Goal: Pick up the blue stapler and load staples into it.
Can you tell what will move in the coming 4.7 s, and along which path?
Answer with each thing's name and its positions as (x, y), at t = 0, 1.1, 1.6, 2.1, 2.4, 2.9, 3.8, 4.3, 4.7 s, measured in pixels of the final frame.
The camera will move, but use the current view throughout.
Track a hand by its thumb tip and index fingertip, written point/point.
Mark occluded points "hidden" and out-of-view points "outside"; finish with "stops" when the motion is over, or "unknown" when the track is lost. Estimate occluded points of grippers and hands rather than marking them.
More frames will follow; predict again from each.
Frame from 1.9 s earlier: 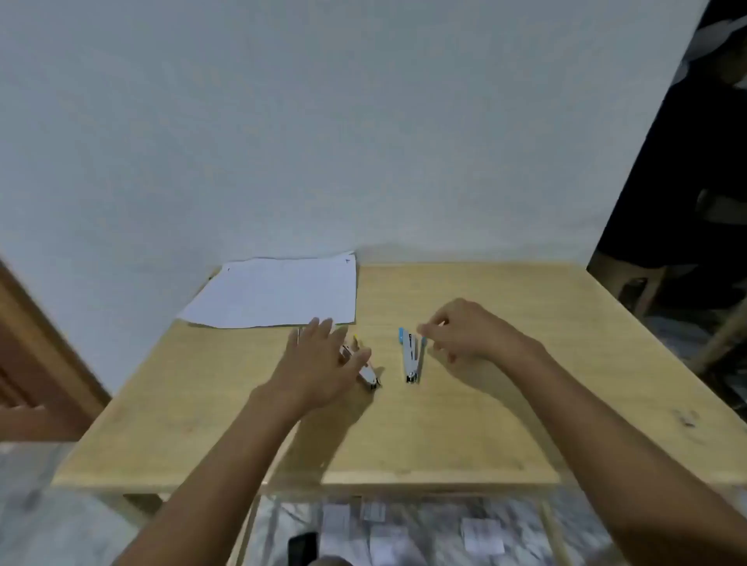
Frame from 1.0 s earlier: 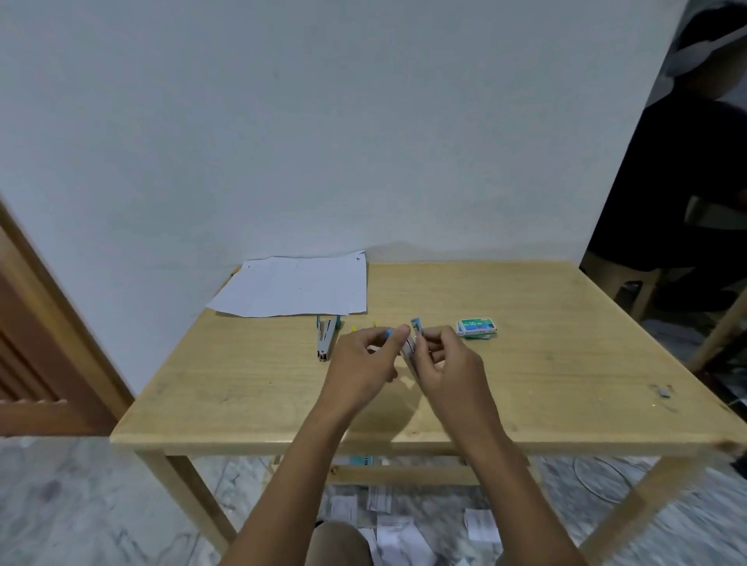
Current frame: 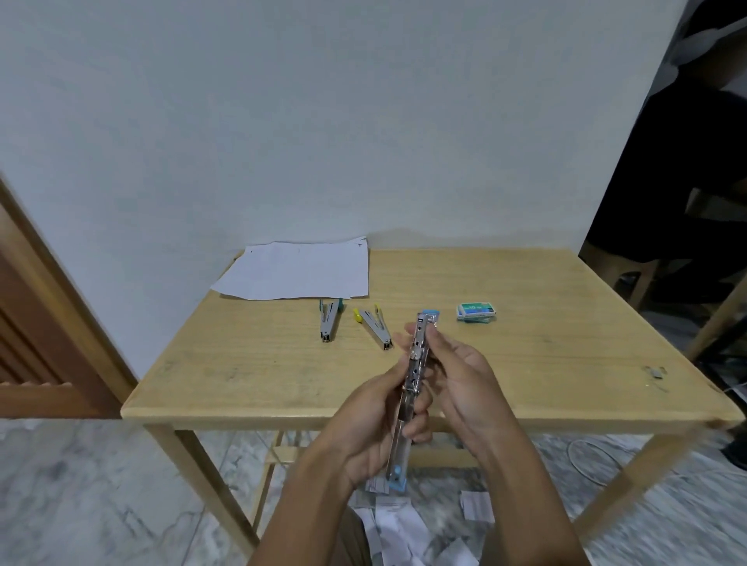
blue stapler: (411, 385) (379, 381) (411, 337) (380, 344) (398, 350) (405, 347) (373, 365) stops
green and blue staple box: (476, 309) (476, 309) (476, 309) (476, 309) (476, 309) (475, 310) (475, 369) (473, 368) (482, 373)
left hand: (413, 354)/(436, 377) (373, 337)/(394, 352) (403, 332)/(405, 343) (380, 331)/(385, 355) (388, 342)/(388, 369) (393, 338)/(387, 355) (467, 372)/(457, 354) (466, 371)/(456, 352) (471, 375)/(460, 355)
right hand: (431, 324)/(402, 329) (388, 380)/(389, 380) (403, 339)/(381, 327) (440, 326)/(439, 311) (431, 340)/(406, 326) (475, 321)/(475, 295) (479, 380)/(476, 353) (478, 378)/(483, 369) (477, 383)/(476, 364)

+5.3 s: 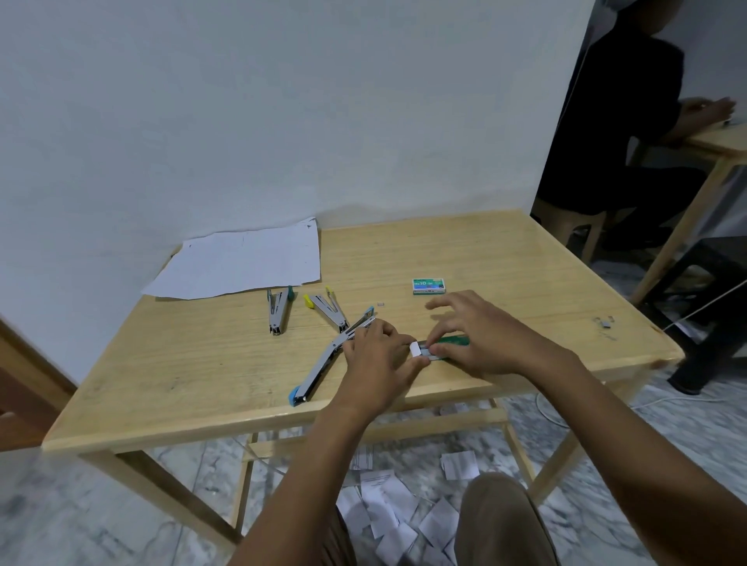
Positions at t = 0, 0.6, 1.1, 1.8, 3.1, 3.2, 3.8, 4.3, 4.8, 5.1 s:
blue stapler: (330, 352) (330, 352) (330, 352) (330, 352) (330, 352) (330, 352) (330, 352) (359, 326) (315, 341) (311, 357)
green and blue staple box: (441, 345) (431, 349) (437, 346) (436, 348) (421, 359) (423, 360) (427, 354) stops
strip of staples: hidden hidden hidden hidden hidden hidden (444, 324) (402, 330) (376, 312) (342, 317)
left hand: (429, 351)/(417, 334) (427, 350)/(416, 337) (428, 350)/(415, 337) (426, 350)/(414, 335) (427, 349)/(415, 334) (427, 350)/(415, 333) (381, 313)/(374, 308) (356, 335)/(340, 339) (325, 306)/(344, 306) (327, 336)/(332, 329)
right hand: (427, 347)/(422, 344) (424, 344)/(427, 348) (424, 346)/(421, 344) (428, 352)/(421, 350) (424, 342)/(426, 344) (424, 339)/(425, 343) (449, 315)/(445, 319) (407, 324)/(408, 331) (383, 307)/(383, 308) (341, 307)/(339, 311)

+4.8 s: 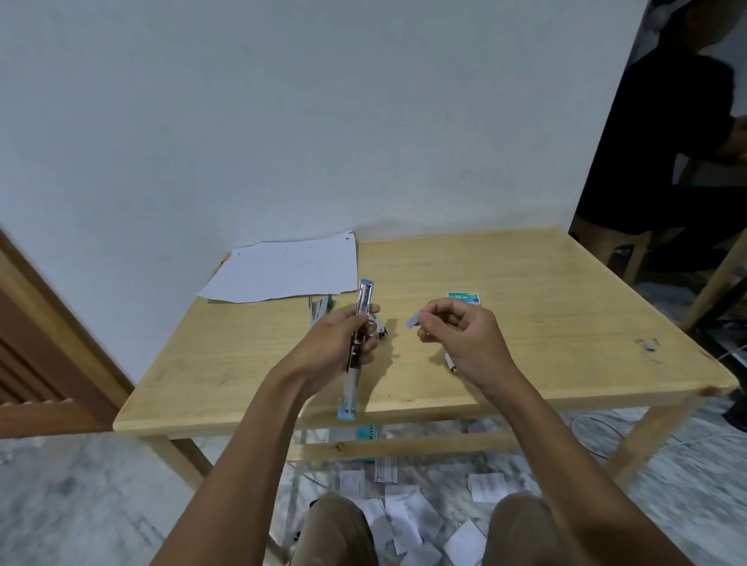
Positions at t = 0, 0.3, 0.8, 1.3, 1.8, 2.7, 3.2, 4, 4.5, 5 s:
blue stapler: (357, 344) (345, 355) (331, 353) (329, 358) (324, 359) stops
strip of staples: (413, 321) (381, 324) (360, 326) (361, 324) (360, 325) (359, 328) hidden hidden hidden hidden
left hand: (364, 314)/(381, 314) (364, 342)/(370, 336) (365, 347)/(372, 336) (365, 348)/(372, 329) (364, 347)/(373, 329) (362, 349)/(365, 337) (361, 346)/(362, 342) (359, 343)/(362, 336) (358, 333)/(365, 333) (358, 331)/(369, 329)
right hand: (420, 316)/(420, 317) (380, 315)/(378, 318) (362, 322)/(360, 330) (363, 318)/(362, 328) (364, 320)/(359, 328) (380, 334)/(355, 335) (382, 316)/(368, 313) (361, 345)/(357, 340) (359, 329)/(355, 331) (372, 324)/(364, 315)

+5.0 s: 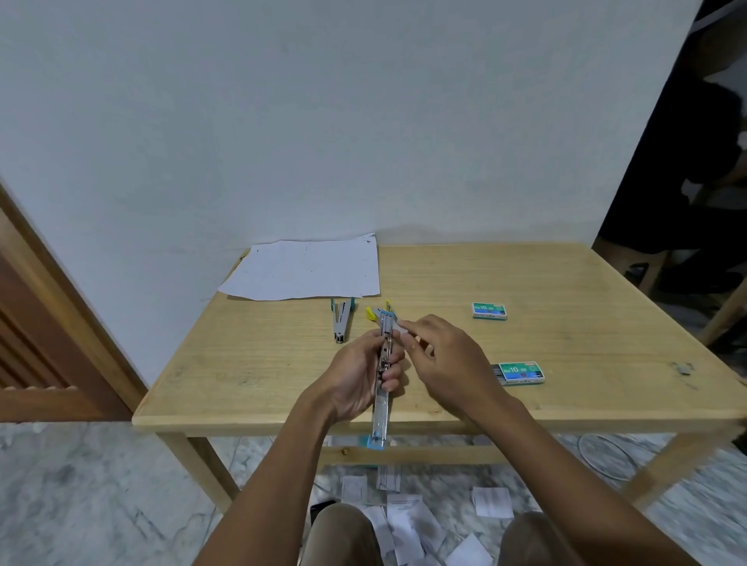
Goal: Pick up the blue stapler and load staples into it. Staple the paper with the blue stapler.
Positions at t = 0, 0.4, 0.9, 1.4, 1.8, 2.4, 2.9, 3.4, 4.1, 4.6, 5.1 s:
blue stapler: (383, 376) (384, 376) (398, 348) (390, 344) (404, 330) (417, 287) (423, 276) (387, 306) (448, 289) (434, 309) (426, 328)
white printed paper: (309, 268) (309, 268) (309, 268) (309, 268) (309, 268) (306, 269) (280, 253) (273, 205) (363, 276) (364, 307) (348, 307)
left hand: (386, 338)/(398, 337) (381, 332)/(395, 337) (395, 340)/(416, 341) (386, 327)/(410, 335) (368, 316)/(391, 336) (258, 284)/(240, 306) (223, 247)/(220, 245) (217, 190)/(218, 169) (310, 262)/(302, 270) (324, 299)/(329, 305) (335, 309)/(347, 315)
right hand: (403, 332)/(394, 322) (378, 453)/(378, 400) (412, 327)/(406, 326) (397, 304)/(391, 314) (407, 286)/(405, 296) (408, 241)/(396, 278) (393, 261)/(393, 272) (355, 255)/(359, 281) (416, 270)/(417, 276) (410, 275)/(398, 281) (398, 297)/(395, 298)

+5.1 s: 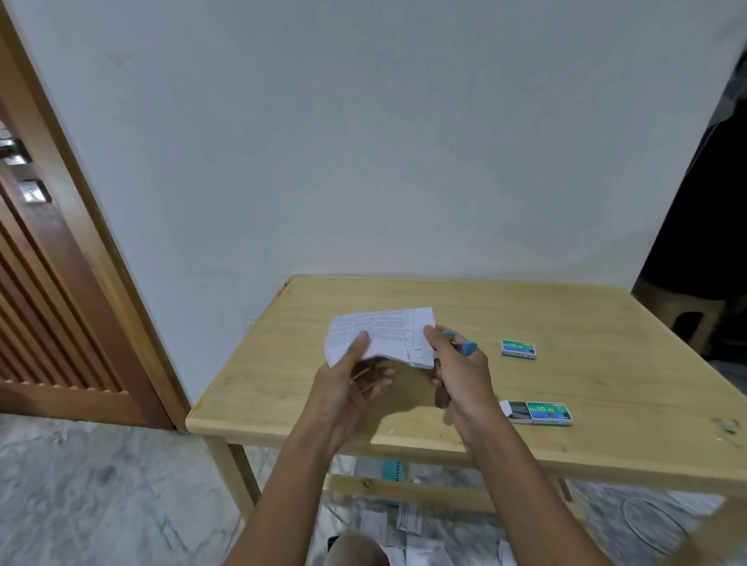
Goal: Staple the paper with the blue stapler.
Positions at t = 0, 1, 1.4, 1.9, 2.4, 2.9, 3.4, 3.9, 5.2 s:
blue stapler: (453, 359) (441, 413) (416, 419) (424, 406) (422, 409) (420, 406) (424, 406) (421, 411) (464, 377)
white printed paper: (382, 335) (365, 349) (374, 348) (374, 350) (365, 352) (383, 353) (385, 353) (381, 355) (324, 320)
left hand: (370, 336)/(380, 342) (365, 354)/(361, 353) (376, 354)/(375, 360) (378, 359)/(375, 357) (374, 356)/(370, 362) (381, 361)/(380, 365) (389, 367)/(390, 367) (384, 373)/(386, 375) (317, 302)/(314, 308)
right hand: (427, 328)/(425, 329) (431, 366)/(411, 383) (408, 371)/(386, 394) (423, 359)/(394, 374) (417, 361)/(385, 389) (412, 360)/(396, 377) (412, 360)/(395, 381) (398, 359)/(387, 374) (446, 335)/(438, 363)

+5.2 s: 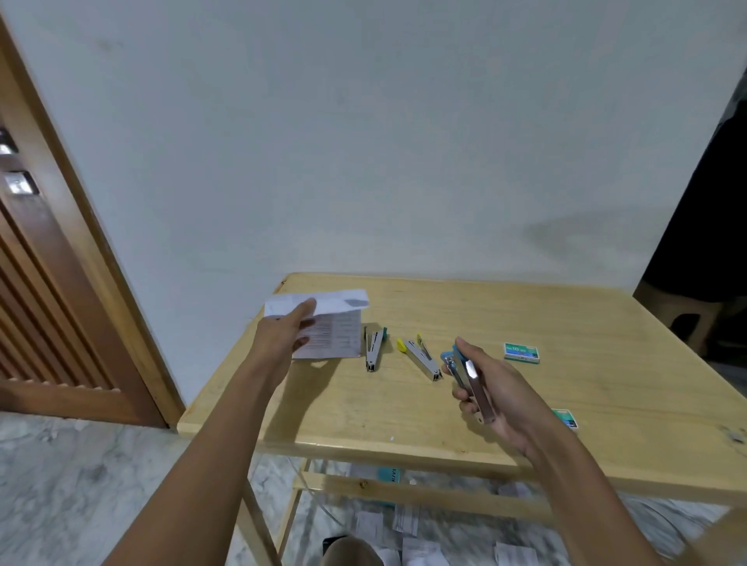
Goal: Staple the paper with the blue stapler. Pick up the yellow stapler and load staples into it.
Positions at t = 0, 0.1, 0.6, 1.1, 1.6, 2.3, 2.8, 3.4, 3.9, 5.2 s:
blue stapler: (469, 384) (469, 382) (466, 382) (465, 377) (440, 308) (436, 306) (428, 291) stops
white printed paper: (322, 321) (319, 301) (293, 317) (289, 324) (309, 320) stops
yellow stapler: (420, 358) (420, 358) (420, 358) (420, 358) (420, 358) (420, 358) (420, 358) (422, 351) (429, 353) (479, 391)
left hand: (316, 302)/(312, 308) (312, 285)/(316, 289) (297, 325)/(290, 333) (285, 348)/(271, 333) (326, 339)/(310, 337) (325, 340)/(314, 332) (325, 340)/(314, 332) (327, 335)/(314, 327) (406, 325)/(410, 353) (412, 368)/(425, 381)
right hand: (450, 339)/(440, 368) (451, 338)/(439, 367) (446, 339)/(439, 365) (448, 347)/(442, 361) (437, 312)/(451, 315) (443, 320)/(443, 313) (432, 296)/(441, 288) (429, 333)/(432, 351) (433, 335)/(437, 340) (511, 354)/(503, 351)

